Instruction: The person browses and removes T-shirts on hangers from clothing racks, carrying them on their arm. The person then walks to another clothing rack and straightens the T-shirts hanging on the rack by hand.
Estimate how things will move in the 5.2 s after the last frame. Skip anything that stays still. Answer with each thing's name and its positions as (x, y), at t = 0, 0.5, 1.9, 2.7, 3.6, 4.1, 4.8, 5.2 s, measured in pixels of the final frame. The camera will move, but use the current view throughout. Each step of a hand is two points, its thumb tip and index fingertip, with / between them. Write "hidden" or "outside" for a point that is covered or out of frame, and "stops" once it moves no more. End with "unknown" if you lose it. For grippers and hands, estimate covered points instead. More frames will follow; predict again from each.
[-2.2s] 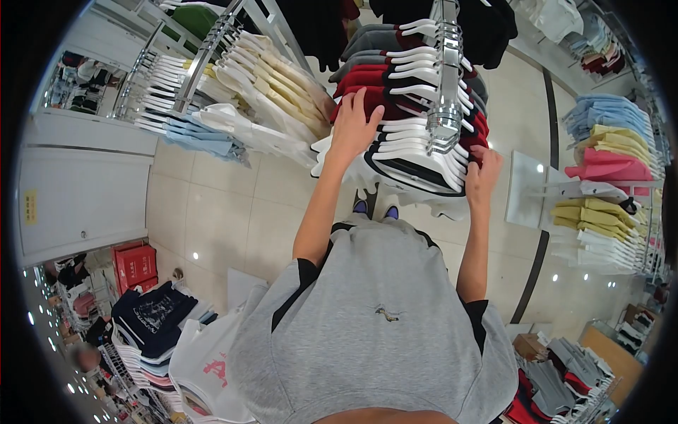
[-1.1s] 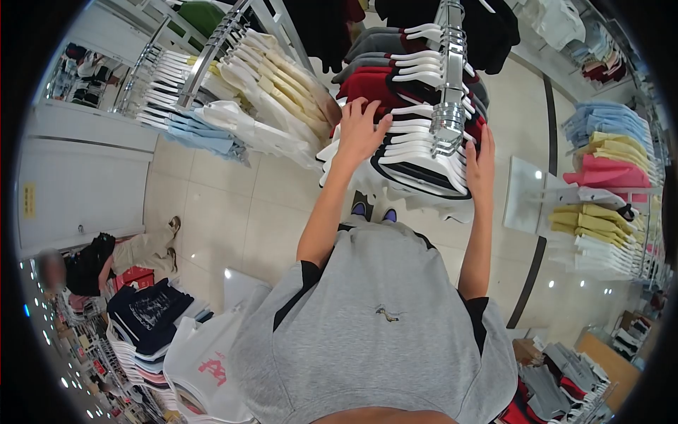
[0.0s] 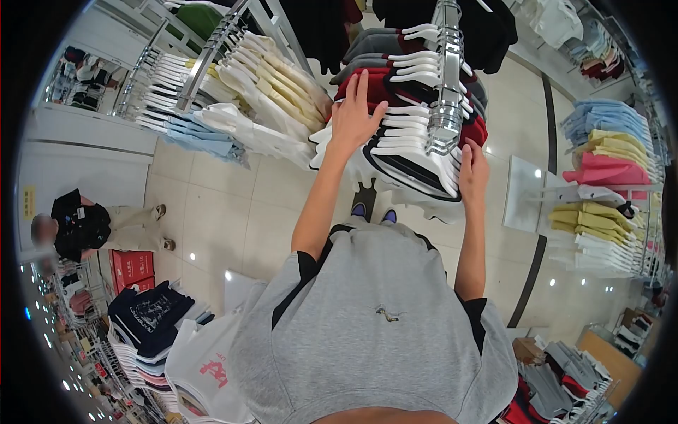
red T-shirt on white hanger: (386, 91) (393, 98) (395, 103) (395, 105) (395, 105) hidden hidden hidden
gray T-shirt with maroon collar: (379, 65) (379, 65) (379, 65) (394, 91) stops
left hand: (384, 104)/(362, 71) (382, 91)/(370, 81) (379, 96)/(373, 83) (393, 89)/(390, 87) (383, 83)/(378, 77) (382, 87)/(380, 77) (384, 88)/(383, 72) (390, 87)/(384, 83)
right hand: (465, 147)/(470, 138) (468, 137)/(483, 122) (463, 137)/(461, 144) (468, 106)/(474, 95) (464, 120)/(469, 117) (480, 116)/(480, 116) (484, 114)/(484, 114) (471, 114)/(470, 115)

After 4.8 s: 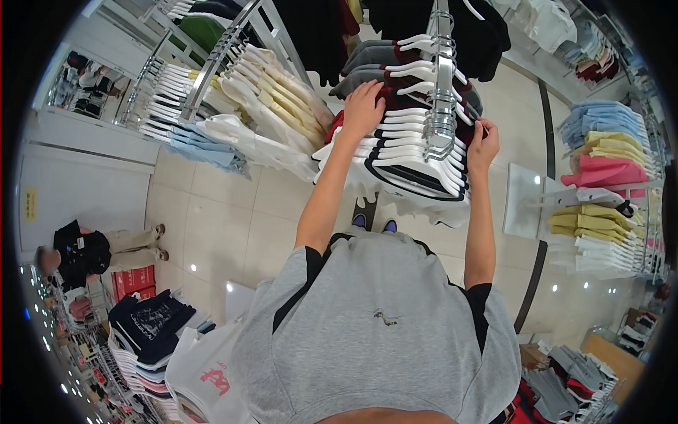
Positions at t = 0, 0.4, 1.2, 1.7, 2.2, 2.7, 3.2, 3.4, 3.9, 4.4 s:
gray T-shirt with maroon collar: (379, 75) (379, 75) (379, 75) (379, 75) (379, 75) (379, 75) (379, 75) (393, 80) stops
left hand: (382, 99)/(381, 83) (387, 98)/(381, 94) (387, 91)/(385, 82) (384, 84)/(381, 82) (388, 88)/(385, 85) (396, 99)/(395, 95) (381, 83)/(377, 83) (388, 76)/(380, 59) (390, 89)/(387, 85) (383, 76)/(379, 76)
right hand: (479, 122)/(480, 122) (467, 122)/(466, 123) (466, 123)/(469, 109) (462, 123)/(464, 113) (465, 122)/(466, 120) (479, 116)/(480, 113) (466, 124)/(465, 117) (465, 124)/(465, 112) (473, 116)/(483, 92) (455, 108)/(456, 102)

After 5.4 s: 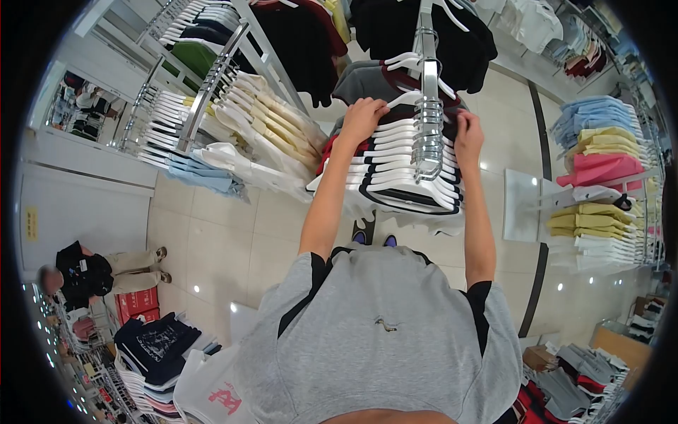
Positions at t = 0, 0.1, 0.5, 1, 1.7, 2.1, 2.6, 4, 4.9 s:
gray T-shirt with maroon collar: (392, 110) (393, 111) (395, 111) (388, 118) (372, 118) stops
gray T-shirt with maroon collar: (374, 83) (374, 83) (374, 83) (374, 83) (377, 99) (380, 110) (374, 107) (386, 118) (387, 115)
gray T-shirt with maroon collar: (376, 64) (376, 64) (376, 64) (376, 64) (376, 64) (376, 64) (376, 64) (381, 90) (386, 102)
left hand: (387, 110)/(383, 107) (388, 110)/(385, 107) (389, 112)/(388, 108) (383, 114)/(375, 122) (374, 107)/(362, 88) (377, 107)/(375, 103) (362, 94)/(360, 93) (388, 113)/(380, 120) (378, 100)/(377, 97)
right hand: (469, 115)/(468, 113) (467, 115)/(467, 112) (464, 116)/(464, 114) (442, 125)/(446, 114) (444, 111)/(442, 103) (452, 126)/(449, 120) (442, 129)/(440, 131) (444, 88)/(447, 81) (444, 123)/(448, 117)

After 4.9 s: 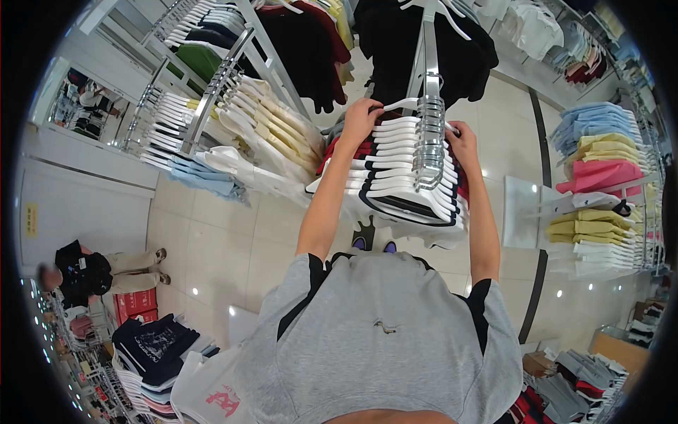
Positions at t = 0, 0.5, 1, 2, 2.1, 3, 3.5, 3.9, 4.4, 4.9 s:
gray T-shirt with maroon collar: (377, 127) (377, 127) (377, 127) (377, 127) (377, 127) (377, 127) (377, 127) (369, 115) (373, 81) (372, 87)
gray T-shirt with maroon collar: (374, 127) (374, 127) (374, 127) (374, 127) (374, 127) (374, 127) (374, 127) (369, 109) (375, 77) (373, 82)
gray T-shirt with maroon collar: (388, 123) (388, 123) (388, 123) (388, 123) (388, 123) (388, 123) (388, 123) (370, 108) (376, 74) (375, 76)
gray T-shirt with maroon collar: (388, 110) (382, 110) (383, 108) (389, 113) (390, 112) (388, 114) (372, 106) (373, 104) (378, 70) (377, 71)
white T-shirt with black collar: (406, 222) (406, 222) (406, 222) (406, 222) (406, 222) (406, 222) (406, 222) (405, 206) (412, 153) (411, 177)
left hand: (380, 107)/(379, 104) (379, 106)/(377, 105) (371, 103)/(368, 102) (381, 112)/(375, 105) (380, 111)/(376, 104) (375, 118)/(371, 105) (362, 179)/(354, 149) (369, 177)/(378, 146) (379, 122)/(386, 98) (391, 164)/(392, 133)
right hand: (445, 130)/(448, 125) (440, 133)/(442, 127) (447, 135)/(446, 128) (462, 125)/(465, 124) (468, 123)/(470, 121) (455, 136)/(455, 131) (462, 189)/(474, 168) (452, 195)/(455, 171) (459, 139)/(455, 119) (446, 177)/(445, 147)

